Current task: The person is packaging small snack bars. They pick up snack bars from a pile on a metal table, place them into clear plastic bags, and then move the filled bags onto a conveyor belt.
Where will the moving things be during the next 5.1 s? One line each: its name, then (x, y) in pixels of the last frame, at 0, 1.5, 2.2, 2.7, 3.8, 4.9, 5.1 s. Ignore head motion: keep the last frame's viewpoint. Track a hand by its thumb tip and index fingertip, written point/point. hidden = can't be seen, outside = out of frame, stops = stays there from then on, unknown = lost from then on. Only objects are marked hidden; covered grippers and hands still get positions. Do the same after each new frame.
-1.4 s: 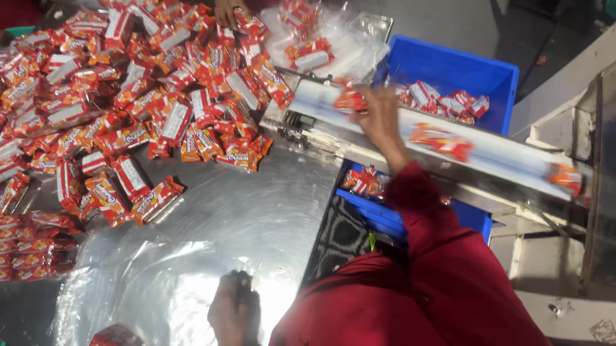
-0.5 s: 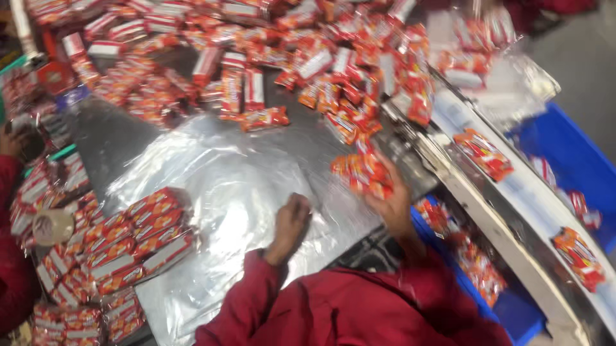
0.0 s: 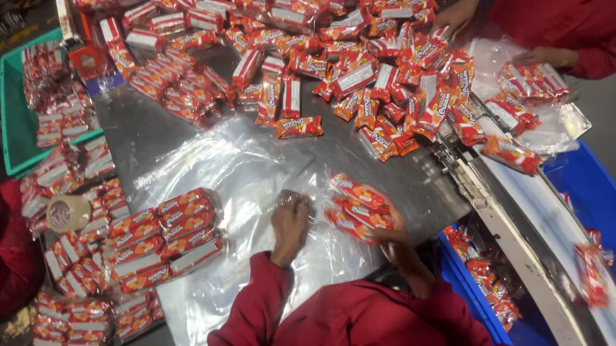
first bunch of orange snack bars: (358, 210) (368, 177) (368, 177) (321, 145) (322, 138) stops
second bunch of orange snack bars: hidden (572, 204) (384, 216) (308, 167) (305, 157) stops
clear plastic bag: (313, 200) (381, 201) (365, 185) (324, 171) (305, 164) (308, 168) (315, 173)
bunch of red and white snack bars: hidden hidden hidden hidden (353, 67) (297, 88) (362, 137)
left hand: (304, 202)/(305, 194) (381, 236)/(393, 214) (367, 236)/(379, 196) (354, 225)/(370, 192) (320, 222)/(323, 192) (323, 223)/(328, 193) (324, 221)/(329, 188)
right hand: (367, 227)/(362, 191) (549, 210)/(581, 211) (377, 208)/(386, 189) (339, 184)/(335, 172) (347, 94)/(357, 68) (297, 108)/(296, 70) (365, 155)/(353, 124)

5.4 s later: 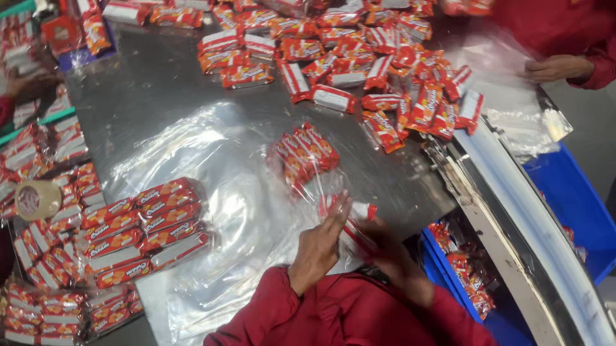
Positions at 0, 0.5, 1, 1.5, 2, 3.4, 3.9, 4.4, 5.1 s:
clear plastic bag: (316, 178) (313, 165) (302, 139) (304, 142) (323, 157) (227, 111) stops
bunch of red and white snack bars: (351, 221) (327, 168) (241, 129) stops
small bunch of orange snack bars: (383, 131) (383, 131) (348, 106) (323, 103) (357, 200) (205, 127) stops
third bunch of orange snack bars: hidden hidden hidden hidden hidden (381, 154) (392, 171) (351, 165) (329, 109)
second clear plastic bag: hidden hidden hidden hidden hidden (316, 201) (316, 214) (323, 217) (328, 202)
left hand: (326, 239)/(345, 198) (331, 223)/(343, 186) (324, 206)/(327, 189) (325, 202)/(320, 175) (340, 220)/(340, 185) (332, 227)/(325, 206) (332, 231)/(315, 211) (330, 259)/(322, 241) (332, 243)/(323, 243)
right hand: (363, 238)/(355, 219) (342, 193)/(343, 184) (356, 119)/(360, 102) (329, 120)/(327, 87) (346, 206)/(353, 183) (363, 137)/(370, 107) (394, 184)/(401, 160) (357, 181)/(354, 153) (331, 135)/(335, 88)

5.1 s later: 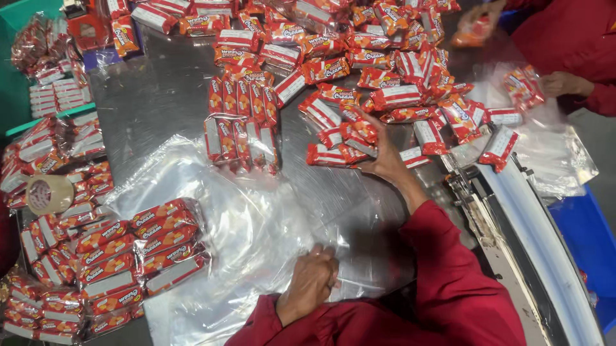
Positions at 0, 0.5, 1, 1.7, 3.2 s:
third bunch of orange snack bars: (358, 135) (385, 194) (443, 234) (384, 257) (367, 188)
second clear plastic bag: (342, 235) (344, 247) (368, 232) (356, 229) (369, 201)
left hand: (339, 280)/(330, 279) (341, 291)/(343, 279) (369, 254)/(368, 253) (343, 250)/(349, 215) (378, 253)/(382, 227)
right hand: (356, 163)/(368, 114) (384, 222)/(399, 188) (423, 258)/(459, 227) (394, 272)/(401, 232) (399, 188)/(410, 176)

